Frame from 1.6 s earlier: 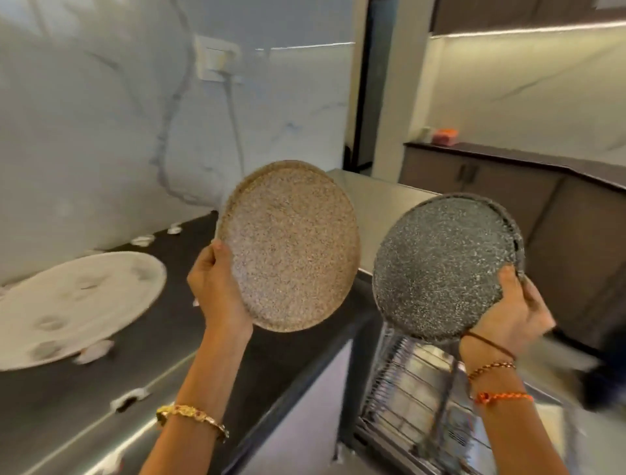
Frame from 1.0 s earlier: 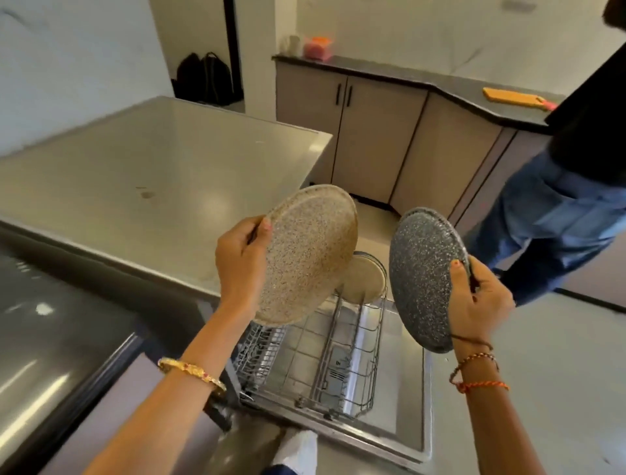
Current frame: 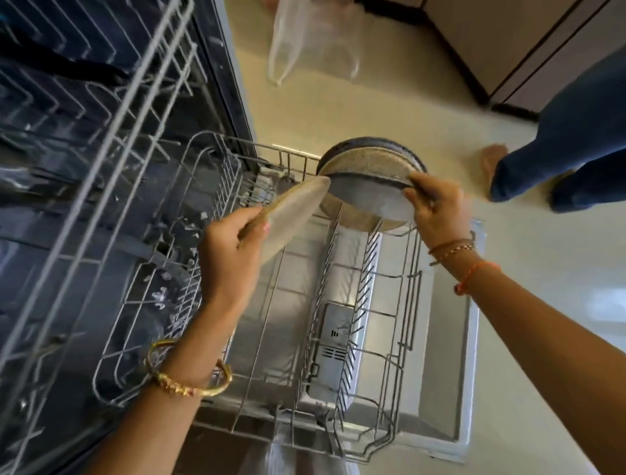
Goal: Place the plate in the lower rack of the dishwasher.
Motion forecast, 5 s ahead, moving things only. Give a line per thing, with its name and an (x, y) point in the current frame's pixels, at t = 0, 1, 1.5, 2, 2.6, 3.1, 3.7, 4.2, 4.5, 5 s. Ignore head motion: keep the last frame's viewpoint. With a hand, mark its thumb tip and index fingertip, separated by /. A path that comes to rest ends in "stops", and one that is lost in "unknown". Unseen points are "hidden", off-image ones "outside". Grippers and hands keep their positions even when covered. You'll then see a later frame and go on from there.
beige speckled plate: (286, 219) (305, 225) (339, 209) (375, 209) (378, 203) (377, 201) (364, 207) stops
dark grey speckled plate: (372, 197) (371, 191) (390, 171) (390, 171) (390, 171) (390, 171) (390, 171) (390, 171) (390, 171) hidden
left hand: (265, 215)/(263, 198) (288, 215)/(288, 201) (317, 191)/(325, 177) (339, 178)/(344, 172) (340, 184)/(341, 180) (337, 176)/(340, 172) (320, 207)/(326, 165) (333, 208)/(334, 183) (396, 270)/(389, 251) unknown
right hand: (406, 186)/(405, 176) (396, 169)/(385, 156) (378, 210)/(393, 164) (425, 212)/(427, 205) (438, 204)/(428, 189) (432, 207)/(428, 189) (412, 226)/(423, 175) (428, 217)/(433, 198) outside unknown

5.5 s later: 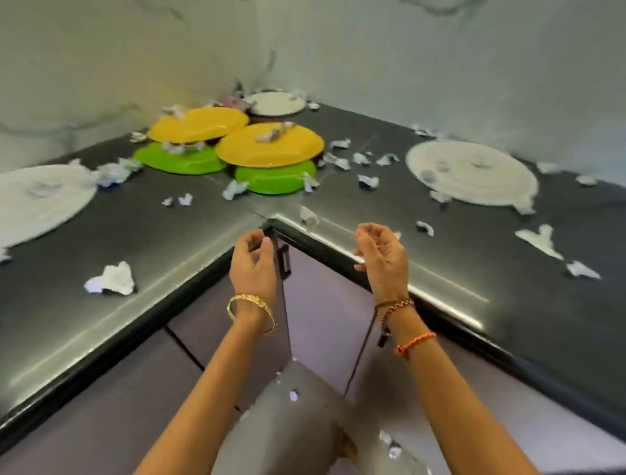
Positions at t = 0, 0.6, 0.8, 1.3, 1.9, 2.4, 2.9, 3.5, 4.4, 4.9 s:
large yellow plate: (269, 144) (269, 144) (269, 144) (279, 144) (314, 79) (333, 67) (445, 109) hidden outside outside
left hand: (262, 237)/(259, 231) (231, 166)/(219, 172) (237, 151)/(238, 170) (234, 152)/(228, 156) (278, 91)/(276, 77) (279, 86)/(279, 78) (376, 93)/(386, 85) outside outside outside
right hand: (358, 231)/(357, 231) (313, 162)/(325, 166) (306, 148)/(315, 161) (323, 153)/(324, 157) (350, 123)/(346, 131) (377, 110)/(387, 120) (510, 133)/(549, 134) unknown

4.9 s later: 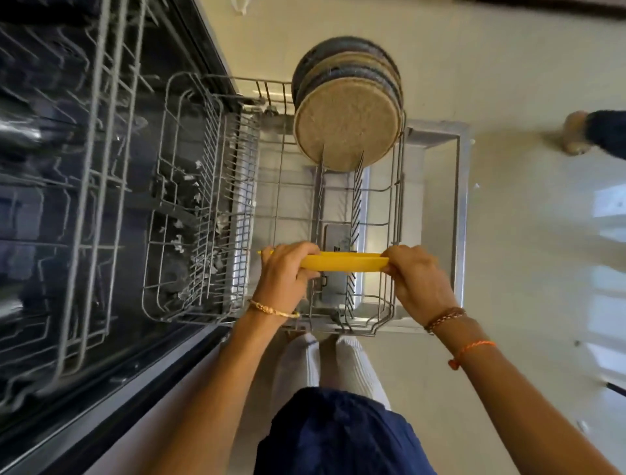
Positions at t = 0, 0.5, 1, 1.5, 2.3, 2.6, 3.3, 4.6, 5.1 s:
large yellow plate: (333, 261) (327, 238) (336, 229) (330, 247) (347, 221) (360, 213) (355, 225) (332, 203) (333, 200)
left hand: (312, 278)/(315, 257) (306, 250)/(304, 230) (323, 224)/(318, 197) (315, 250)/(312, 234) (321, 216)/(319, 178) (330, 209)/(334, 161) (331, 222)/(330, 189) (322, 188)/(323, 144) (320, 203)/(308, 155)
right hand: (386, 260)/(386, 265) (372, 236)/(372, 241) (378, 228)/(380, 214) (375, 257)/(373, 243) (397, 217)/(395, 199) (413, 213)/(411, 192) (408, 217)/(403, 196) (382, 194)/(385, 177) (369, 210)/(389, 171)

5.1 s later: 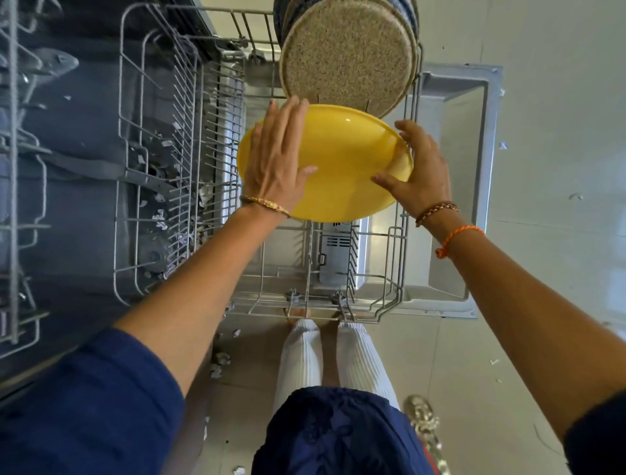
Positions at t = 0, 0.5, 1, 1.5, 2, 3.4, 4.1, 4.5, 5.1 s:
left hand: (309, 167)/(291, 102) (306, 162)/(297, 127) unknown
right hand: (371, 174)/(398, 122) (393, 178)/(408, 169) unknown

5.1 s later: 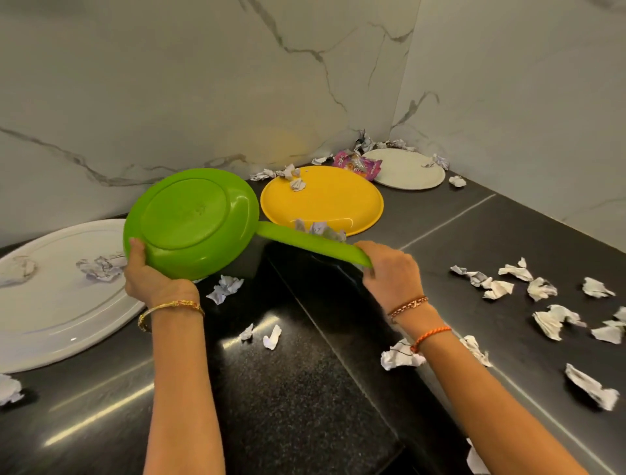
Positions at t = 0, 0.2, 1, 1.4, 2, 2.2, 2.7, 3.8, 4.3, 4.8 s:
round green plate: (192, 224) (199, 221) (599, 316) hidden hidden hidden hidden hidden hidden hidden
green leaf-shaped plate: (313, 244) (362, 217) outside hidden hidden hidden hidden hidden hidden hidden
left hand: (142, 234)/(142, 235) (151, 228)/(153, 228) (561, 266)/(559, 269) unknown
right hand: (367, 273)/(354, 254) (402, 229)/(403, 234) outside unknown

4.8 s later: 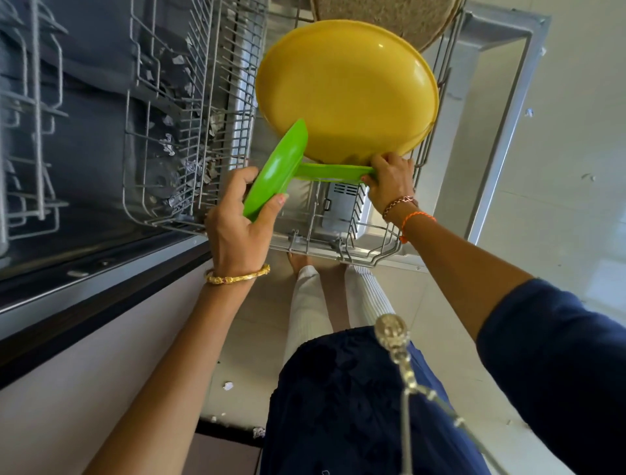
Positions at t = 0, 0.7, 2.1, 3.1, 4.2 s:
round green plate: (276, 169) (334, 219) (307, 198) outside outside
green leaf-shaped plate: (331, 172) (342, 174) (341, 165) outside hidden
left hand: (282, 189)/(264, 173) (327, 234)/(324, 210) (293, 204)/(286, 188) outside outside
right hand: (370, 175)/(369, 165) (360, 214)/(372, 195) (401, 152)/(391, 151) outside outside

